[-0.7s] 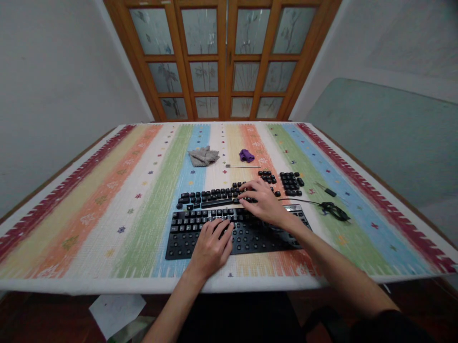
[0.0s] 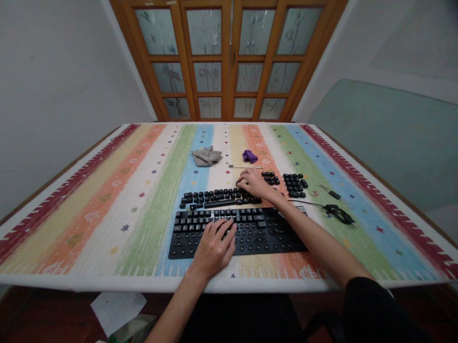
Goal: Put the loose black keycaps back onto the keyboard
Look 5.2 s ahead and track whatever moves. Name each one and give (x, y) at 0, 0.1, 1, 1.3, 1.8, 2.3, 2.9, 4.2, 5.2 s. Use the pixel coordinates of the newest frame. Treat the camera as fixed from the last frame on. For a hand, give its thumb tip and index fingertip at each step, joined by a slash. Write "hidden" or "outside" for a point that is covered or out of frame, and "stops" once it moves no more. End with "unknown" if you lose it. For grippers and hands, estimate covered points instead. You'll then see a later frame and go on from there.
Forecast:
black keycap: (238, 185) (238, 184) (242, 217) (242, 220) (241, 220) (240, 222) hidden hidden hidden
black keycap: (243, 185) (243, 185) (243, 185) (243, 185) (243, 185) (243, 185) (243, 185) (250, 218) (246, 223)
left hand: (233, 239)/(238, 227) (233, 239)/(239, 227) (233, 239)/(240, 227) (233, 239)/(241, 227) (238, 241)/(244, 230) (237, 241)/(244, 230) (238, 242)/(246, 229) (238, 243)/(247, 235) (239, 243)/(249, 232)
right hand: (238, 183)/(238, 184) (239, 182)/(237, 183) (245, 228)/(241, 225) (244, 227)/(240, 226) (244, 228)/(239, 229) (241, 227)/(239, 230) (248, 201)/(243, 203) (255, 223)/(250, 222) (252, 228)/(246, 226)

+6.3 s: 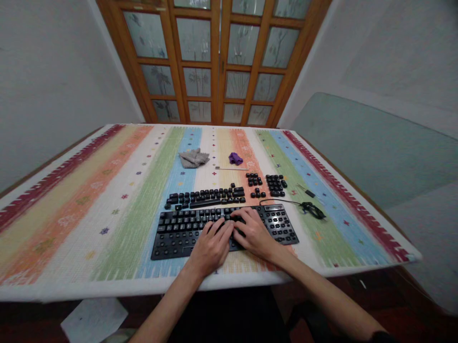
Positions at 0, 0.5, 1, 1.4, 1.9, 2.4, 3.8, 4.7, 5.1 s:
black keycap: (233, 185) (233, 184) (233, 182) (238, 214) (235, 222) (236, 222) hidden hidden hidden
wide black keycap: (173, 195) (173, 195) (173, 195) (173, 195) (173, 195) (173, 195) (173, 195) (160, 210) (157, 233)
left hand: (227, 239)/(235, 225) (227, 241)/(234, 232) (227, 241)/(234, 231) (227, 240)/(234, 231) (227, 241)/(235, 233) (227, 242)/(237, 233) (169, 193)/(172, 189) (157, 211)/(161, 210) (158, 236)/(158, 234)
right hand: (234, 228)/(230, 228) (235, 184)/(233, 184) (234, 182)/(232, 183) (241, 218)/(238, 216) (238, 224)/(233, 224) (239, 224)/(232, 224) (245, 228)/(240, 224) (231, 231)/(226, 230) (211, 240)/(206, 240)

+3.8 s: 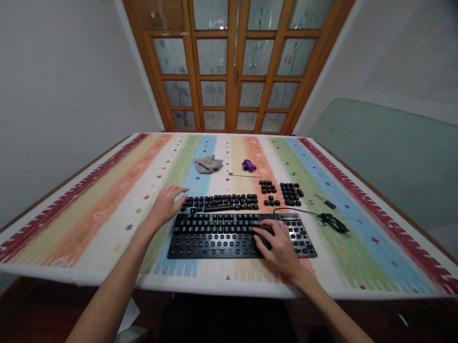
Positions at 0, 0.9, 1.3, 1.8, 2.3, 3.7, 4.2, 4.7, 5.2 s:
wide black keycap: (188, 198) (177, 211) (174, 233) stops
left hand: (186, 196)/(189, 193) (175, 212)/(178, 211) (175, 235)/(174, 234) (176, 236)/(175, 235) (177, 235)/(176, 234) (178, 236)/(174, 231) (178, 236)/(173, 231) (171, 212)/(169, 214) (195, 197)/(197, 197)
right hand: (258, 235)/(252, 231) (243, 237)/(238, 236) (224, 244)/(219, 244) (209, 250)/(203, 246) (189, 258)/(182, 245) (188, 252)/(180, 238) (186, 251)/(181, 238) (193, 247)/(189, 240) (200, 244)/(195, 240)

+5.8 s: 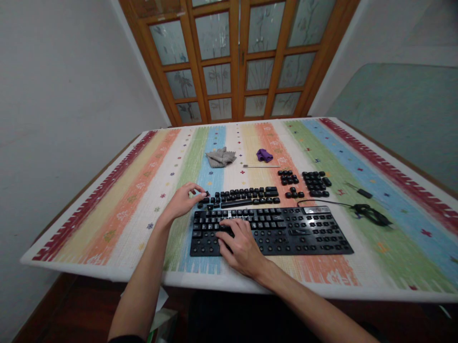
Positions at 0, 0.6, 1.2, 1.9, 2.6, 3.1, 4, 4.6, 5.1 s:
black keycap: (207, 193) (205, 232) stops
black keycap: (217, 194) (217, 194) (217, 194) (217, 194) (217, 194) (217, 192) (208, 227) (211, 232) (211, 232)
left hand: (205, 194)/(204, 195) (204, 235)/(205, 236) (204, 239)/(207, 234) (204, 236)/(209, 236) (204, 222)/(208, 224) (217, 192)/(218, 192) (209, 231)/(208, 231) (209, 236)/(212, 232) (209, 234)/(213, 233)
right hand: (221, 241)/(216, 237) (217, 245)/(210, 239) (217, 245)/(207, 234) (218, 246)/(206, 236) (219, 244)/(208, 234) (229, 239)/(219, 234) (217, 242)/(214, 235) (213, 238)/(211, 233) (214, 237)/(211, 232)

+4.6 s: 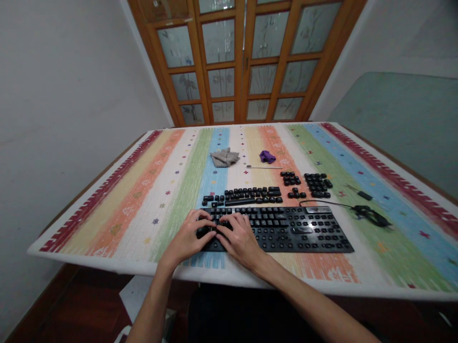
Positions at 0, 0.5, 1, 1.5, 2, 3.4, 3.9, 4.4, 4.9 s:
black keycap: (227, 192) (227, 192) (227, 192) (227, 192) (227, 192) (224, 226) (223, 227) (223, 228) hidden
left hand: (214, 231)/(217, 228) (213, 230)/(217, 229) (214, 230)/(218, 232) (214, 223)/(217, 225) (214, 194)/(215, 193) (220, 232)/(226, 228) (218, 231)/(226, 228) (219, 231)/(227, 228) (223, 237)/(230, 231)
right hand: (218, 233)/(215, 229) (218, 233)/(215, 228) (217, 236)/(215, 233) (217, 236)/(215, 231) (224, 235)/(221, 234) (233, 231)/(228, 230) (236, 225)/(233, 227) (233, 190)/(231, 190) (229, 190)/(229, 191)

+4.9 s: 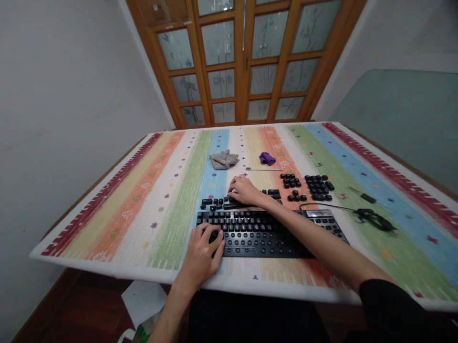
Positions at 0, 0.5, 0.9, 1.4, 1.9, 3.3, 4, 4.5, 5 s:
black keycap: (230, 193) (226, 223) (225, 230) (226, 231) (223, 233) (226, 232) stops
right hand: (228, 193)/(229, 194) (227, 229)/(226, 226) (227, 236)/(225, 234) (228, 235)/(227, 234) (228, 238)/(224, 235) (229, 235)/(226, 232) (232, 237)/(225, 232) (230, 237)/(223, 232) (230, 237)/(227, 233)

